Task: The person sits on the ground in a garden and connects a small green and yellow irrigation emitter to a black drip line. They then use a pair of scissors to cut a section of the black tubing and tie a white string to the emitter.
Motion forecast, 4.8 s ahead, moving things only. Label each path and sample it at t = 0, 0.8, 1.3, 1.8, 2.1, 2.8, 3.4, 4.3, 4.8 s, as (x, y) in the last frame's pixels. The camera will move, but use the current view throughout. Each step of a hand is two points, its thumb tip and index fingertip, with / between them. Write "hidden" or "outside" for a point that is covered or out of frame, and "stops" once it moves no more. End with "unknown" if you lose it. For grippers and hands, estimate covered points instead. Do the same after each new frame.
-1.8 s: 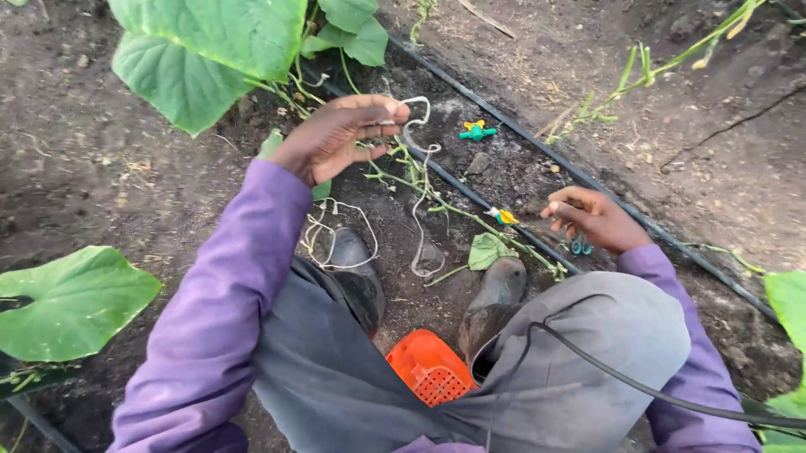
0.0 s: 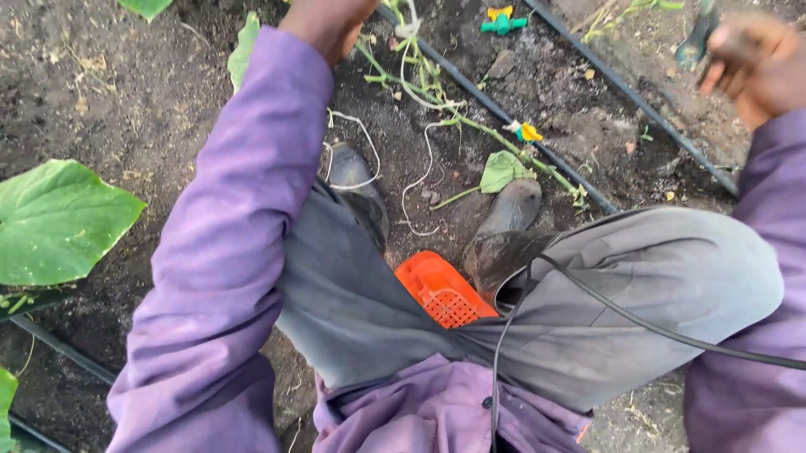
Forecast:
white string: (409, 63) (425, 90) (412, 62) (430, 31) (464, 83) (457, 47) (433, 12) (430, 26) (433, 31)
scissors with black and teal handles: (699, 31) (599, 20) (485, 6) outside outside outside (487, 18) outside outside
left hand: (362, 20)/outside (390, 65)/(405, 53) outside (419, 11)/outside (479, 35)/outside outside outside outside outside
right hand: (708, 36)/(714, 39) (623, 43)/(622, 51) (503, 63)/(501, 48) (508, 1)/outside outside outside (490, 82)/(507, 66) (486, 69)/(508, 50) (495, 59)/(530, 42)

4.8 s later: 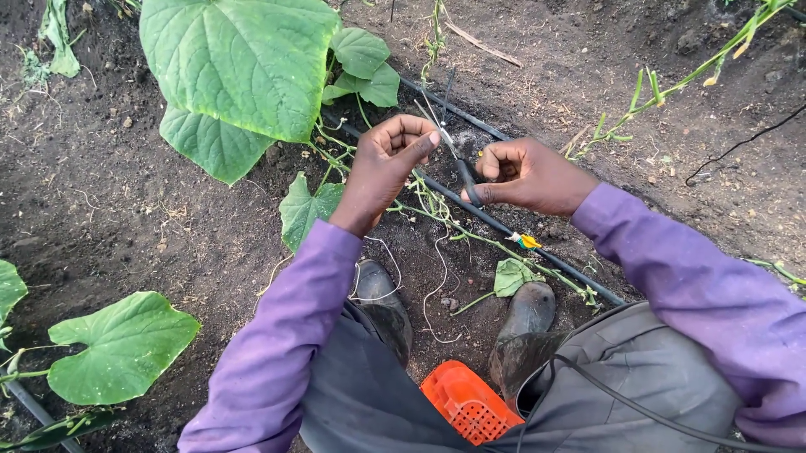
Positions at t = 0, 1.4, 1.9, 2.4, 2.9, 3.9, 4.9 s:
white string: (422, 186) (420, 201) (466, 188) (502, 190) (469, 199) (459, 229) (471, 202)
scissors with black and teal handles: (456, 156) (529, 193) (605, 234) (609, 251) stops
left hand: (439, 135)/(437, 128) (420, 141)/(418, 141) (447, 143)/(452, 143) (517, 156)/(525, 155) (497, 154)/(496, 126) (491, 164)/(496, 165) (502, 172)/(498, 168)
right hand: (471, 197)/(495, 185) (554, 213)/(547, 202) (628, 251)/(622, 249) (602, 226)/(614, 233) (498, 156)/(513, 150) (512, 154)/(524, 155) (515, 147)/(539, 132)

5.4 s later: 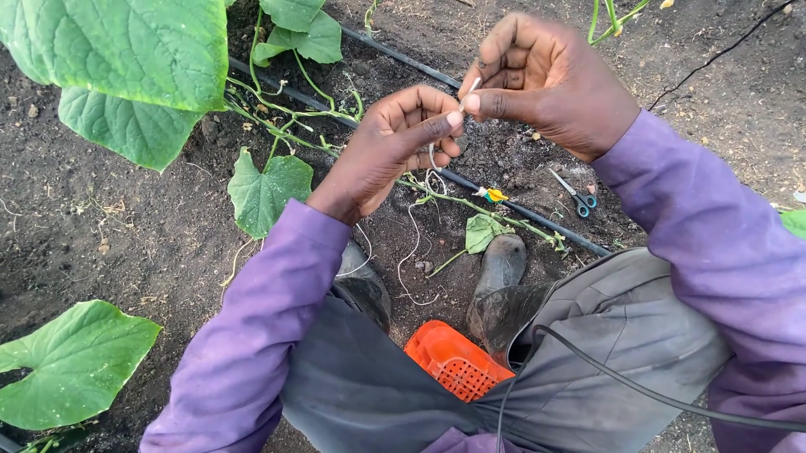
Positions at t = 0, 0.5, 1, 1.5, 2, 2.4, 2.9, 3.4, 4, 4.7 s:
white string: (432, 159) (434, 156) (433, 149) (435, 145) (434, 152) (438, 139) (433, 133) (426, 131) (425, 127) (467, 90)
left hand: (458, 123)/(457, 118) (463, 127)/(454, 115) (452, 109)/(450, 106) (453, 107)/(457, 105) (457, 111)/(452, 110) (452, 104)/(448, 98) (446, 95)/(446, 95) (446, 93)/(443, 95) (442, 82)/(444, 86) (458, 101)/(461, 104)
right hand: (471, 109)/(490, 69) (472, 109)/(501, 68) (475, 102)/(518, 62) (473, 103)/(506, 60) (472, 105)/(511, 64) (474, 102)/(518, 65) (468, 103)/(513, 69) (465, 108)/(505, 73) (463, 113)/(507, 73) (473, 93)/(514, 61)

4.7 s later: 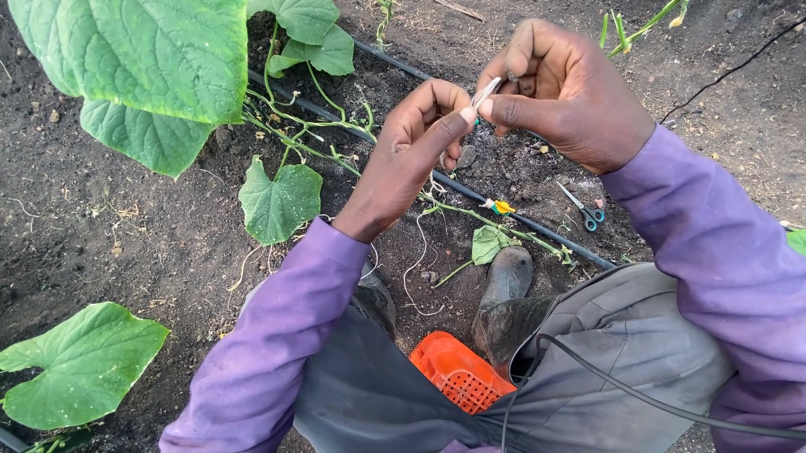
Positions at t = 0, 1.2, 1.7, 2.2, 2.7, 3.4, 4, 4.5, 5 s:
white string: (476, 106) (449, 158) (442, 155) (448, 154) (446, 131) (449, 152) (451, 158) (445, 147) (471, 104)
left hand: (467, 116)/(470, 120) (462, 119)/(458, 125) (460, 113)/(458, 122) (464, 108)/(463, 114) (453, 91)/(457, 98) (476, 104)/(462, 75) (463, 102)/(453, 77) (461, 104)/(477, 127) (465, 115)/(479, 128)
right hand: (482, 109)/(523, 78) (475, 130)/(512, 93) (479, 128)/(510, 92) (469, 123)/(495, 87) (472, 119)/(506, 80) (484, 77)/(522, 64) (471, 97)/(509, 72) (484, 80)/(538, 63) (480, 89)/(530, 73)

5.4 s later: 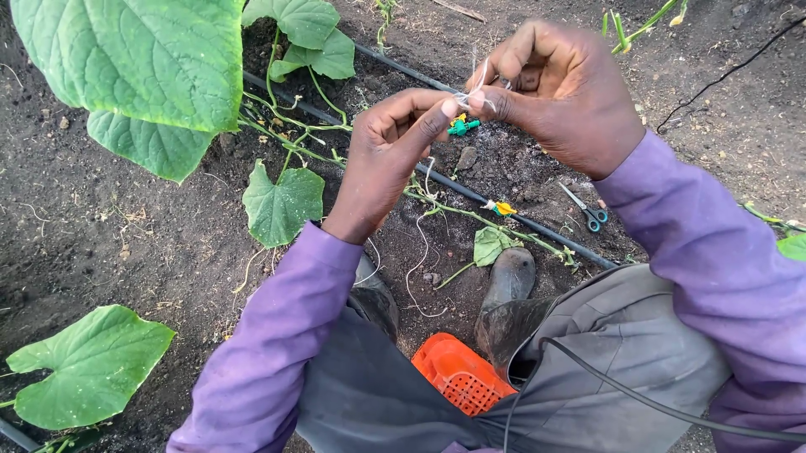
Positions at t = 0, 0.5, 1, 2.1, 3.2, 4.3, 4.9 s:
white string: (429, 166) (434, 160) (432, 161) (450, 98) (451, 111) (450, 135) (434, 127)
left hand: (452, 108)/(462, 109) (437, 101)/(446, 100) (430, 95)/(438, 95) (439, 108)/(460, 115) (442, 115)/(447, 121) (440, 128)/(447, 153) (449, 131)/(441, 135)
right hand: (470, 103)/(516, 88) (463, 112)/(505, 97) (464, 114)/(515, 125) (515, 42)/(520, 47) (457, 123)/(449, 91) (452, 127)/(445, 128) (447, 135)/(441, 125)

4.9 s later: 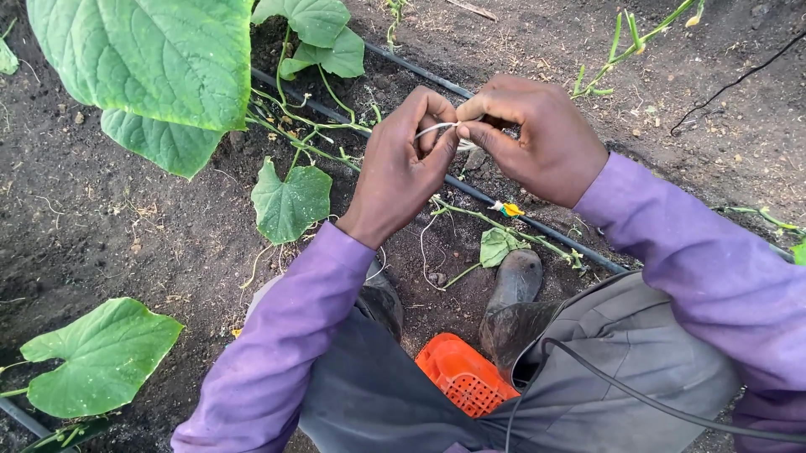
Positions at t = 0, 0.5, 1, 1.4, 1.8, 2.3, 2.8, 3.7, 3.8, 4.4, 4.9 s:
white string: (443, 127) (456, 126) (445, 104) (444, 107) (458, 112) (459, 112) (440, 124) (455, 124) (460, 129) (447, 115) (448, 116)
left hand: (459, 132)/(450, 135) (452, 127)/(453, 110) (447, 105)/(450, 101) (459, 109)/(463, 104) (467, 120)/(468, 125) (452, 120)/(464, 111) (468, 125)/(465, 125) (458, 129)/(461, 132) (464, 134)/(467, 136) (437, 126)/(432, 127) (428, 119)/(443, 117)
right hand: (457, 135)/(451, 124) (467, 122)/(454, 122) (490, 90)/(500, 70) (450, 119)/(471, 118) (481, 102)/(487, 109) (481, 106)/(489, 122) (479, 118)/(489, 116) (470, 134)/(488, 131) (480, 137)/(491, 137) (502, 98)/(515, 148) (502, 68)/(529, 140)

